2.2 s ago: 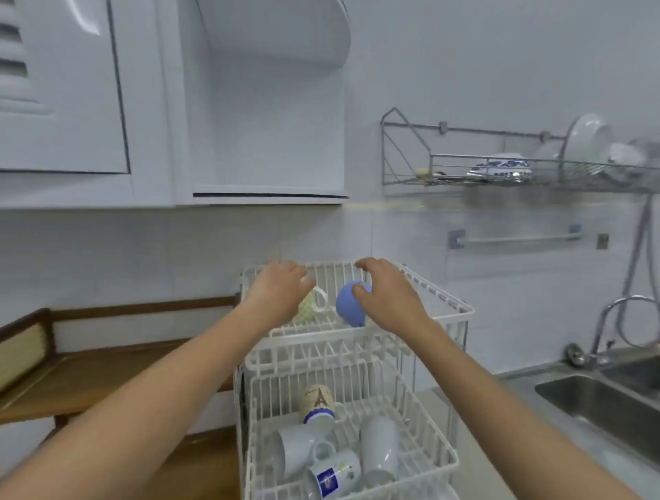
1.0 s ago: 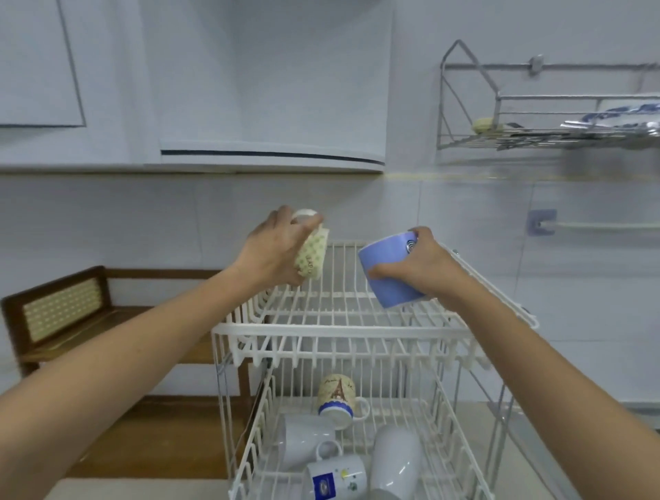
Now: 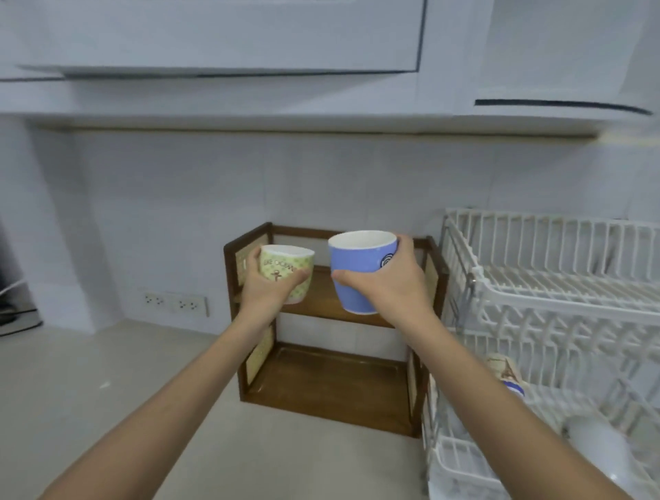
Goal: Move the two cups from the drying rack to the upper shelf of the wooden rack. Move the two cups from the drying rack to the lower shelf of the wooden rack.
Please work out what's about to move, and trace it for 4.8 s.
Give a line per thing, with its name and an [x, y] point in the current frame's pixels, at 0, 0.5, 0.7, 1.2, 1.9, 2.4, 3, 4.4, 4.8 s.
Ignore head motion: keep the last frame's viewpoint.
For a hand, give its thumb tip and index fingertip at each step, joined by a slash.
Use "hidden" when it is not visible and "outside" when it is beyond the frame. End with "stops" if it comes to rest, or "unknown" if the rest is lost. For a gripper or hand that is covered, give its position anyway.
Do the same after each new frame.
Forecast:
blue cartoon face mug: [362, 269] [344, 274] [341, 271] [336, 270] stops
left hand: [306, 271]/[265, 245] [310, 264]/[274, 244] [308, 263]/[272, 243] [305, 272]/[272, 247] [303, 275]/[275, 246] [301, 275]/[282, 257] [297, 279]/[276, 248] [547, 479]/[506, 453] [550, 467]/[510, 426]
right hand: [332, 272]/[378, 237] [320, 273]/[361, 258] [316, 269]/[357, 255] [318, 281]/[354, 249] [318, 280]/[352, 253] [318, 282]/[350, 255] [325, 284]/[354, 259] [577, 441]/[621, 443] [574, 441]/[596, 442]

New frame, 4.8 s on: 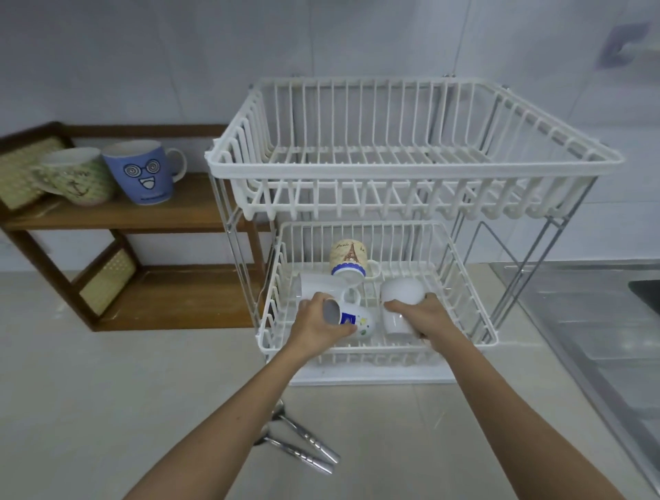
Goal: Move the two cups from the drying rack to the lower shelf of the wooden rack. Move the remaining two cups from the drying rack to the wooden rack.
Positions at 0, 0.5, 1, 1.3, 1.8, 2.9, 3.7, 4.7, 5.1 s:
small white mug with blue label: [349, 319] [285, 329] [76, 325] [59, 304] [111, 293] [134, 284] stops
white Jotun mug: [403, 305] [380, 302] [165, 348] [126, 313] [169, 288] [184, 282] [179, 279] stops
white Jotun mug: [321, 288] [321, 288] [321, 288] [321, 288] [321, 288] [321, 288] [321, 288] [333, 293] [328, 301]
cream Eiffel Tower mug: [350, 261] [350, 261] [350, 261] [350, 261] [350, 261] [350, 261] [350, 261] [347, 260] [364, 267]
left hand: [357, 327]/[335, 301] [288, 340]/[272, 285] [92, 320]/[69, 280] [76, 297]/[48, 270] [123, 290]/[104, 273] [132, 288]/[121, 259] [218, 352]/[234, 332] [304, 268]/[285, 290] [336, 287]/[307, 290]
right hand: [385, 302]/[413, 299] [382, 307]/[363, 287] [120, 369]/[133, 311] [73, 339]/[120, 276] [132, 297]/[175, 261] [164, 293]/[201, 256] [287, 339]/[284, 321] [333, 253]/[362, 255] [353, 265]/[373, 255]

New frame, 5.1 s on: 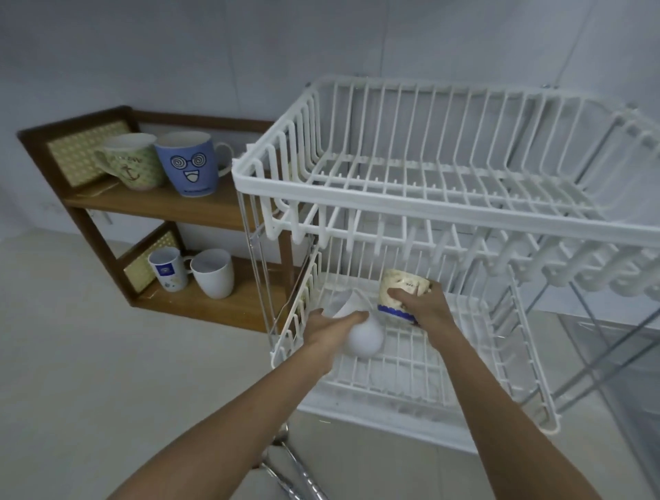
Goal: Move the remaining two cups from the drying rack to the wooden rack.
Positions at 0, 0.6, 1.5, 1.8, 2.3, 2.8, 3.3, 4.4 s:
white Jotun mug: [356, 327] [244, 385] [159, 290] [184, 289] [200, 278] [210, 278] [251, 285] [263, 279]
cream Eiffel Tower mug: [403, 296] [356, 383] [208, 184] [231, 178] [242, 173] [234, 173] stops
left hand: [366, 315]/[335, 309] [220, 431]/[232, 328] [160, 297]/[144, 257] [186, 293]/[173, 256] [203, 284]/[193, 251] [218, 282]/[209, 253] [260, 290]/[248, 257] [220, 272]/[228, 257]
right hand: [391, 292]/[416, 282] [347, 417]/[359, 316] [190, 192]/[242, 151] [213, 182]/[263, 149] [224, 180]/[270, 154] [208, 256]/[234, 215] [196, 381]/[232, 349] [185, 380]/[228, 349]

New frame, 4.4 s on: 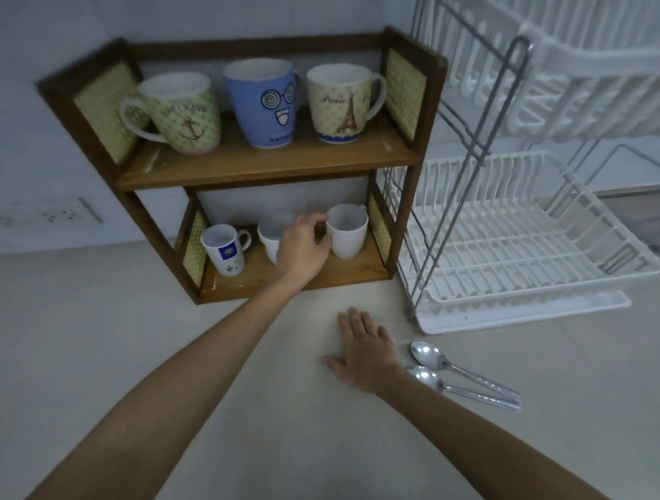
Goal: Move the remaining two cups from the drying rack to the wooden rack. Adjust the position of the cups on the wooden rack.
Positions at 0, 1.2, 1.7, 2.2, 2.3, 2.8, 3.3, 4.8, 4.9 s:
green checkered anchor mug: [183, 113] [188, 121] [187, 122] [172, 121] stops
left hand: [326, 228]/[323, 210] [217, 86]/[166, 87] [217, 92]/[164, 76] [196, 97]/[155, 76] [190, 99]/[159, 68] [191, 108]/[169, 69] [189, 112]/[184, 61] [189, 103]/[153, 60] [190, 102]/[158, 62]
right hand: [324, 348]/[343, 306] [241, 93]/[238, 50] [244, 92]/[227, 46] [237, 93]/[227, 43] [231, 92]/[227, 46] [227, 97]/[259, 77] [235, 78]/[255, 42] [247, 89]/[272, 60] [238, 95]/[270, 76]

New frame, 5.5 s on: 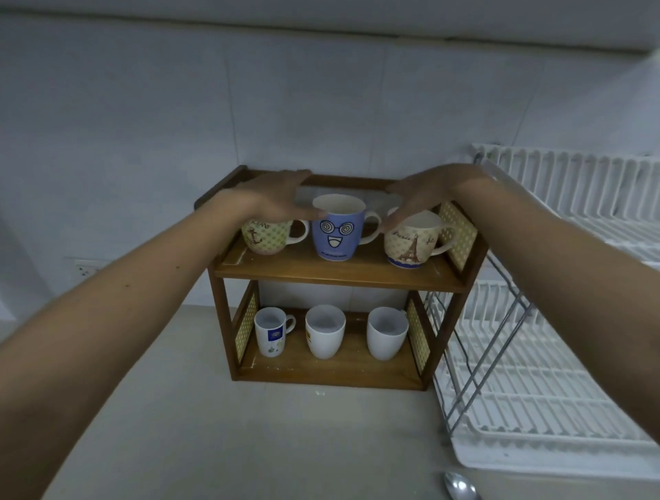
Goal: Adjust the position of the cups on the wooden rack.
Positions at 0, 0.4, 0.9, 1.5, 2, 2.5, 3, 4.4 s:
left hand: [328, 214]/[310, 171] [351, 223]/[330, 209] [331, 209]/[314, 181] [285, 325]/[268, 311] [276, 329]/[260, 317] [282, 328]/[270, 309] [280, 329]/[271, 308] [337, 457]/[318, 419]
right hand: [376, 229]/[383, 189] [401, 238]/[400, 202] [383, 221]/[391, 185] [316, 333]/[315, 302] [313, 335]/[315, 307] [338, 340]/[311, 313] [331, 337]/[316, 302] [378, 344]/[379, 307]

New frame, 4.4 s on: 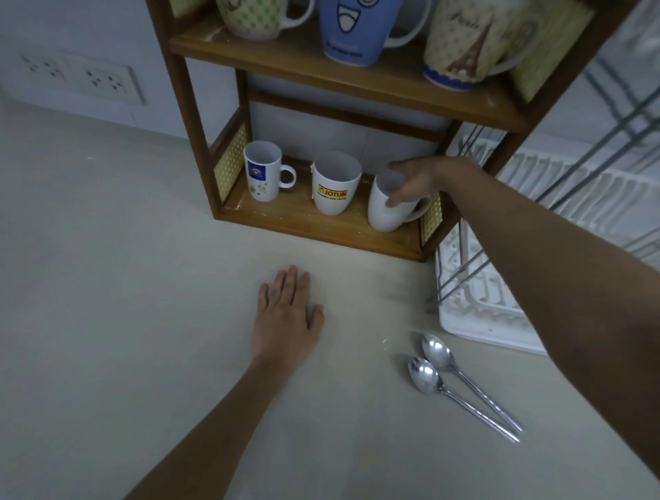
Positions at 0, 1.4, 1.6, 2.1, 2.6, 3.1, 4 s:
left hand: [316, 302]/[302, 268] [317, 303]/[304, 270] [307, 262]/[297, 230] [267, 168]/[281, 138] [282, 166]/[269, 141] [259, 171]/[272, 147] [279, 169]/[265, 140]
right hand: [383, 202]/[394, 164] [398, 209]/[386, 179] [396, 206]/[376, 178] [396, 205]/[392, 164] [400, 209]/[388, 168] [397, 209]/[389, 168] [330, 184]/[350, 145]

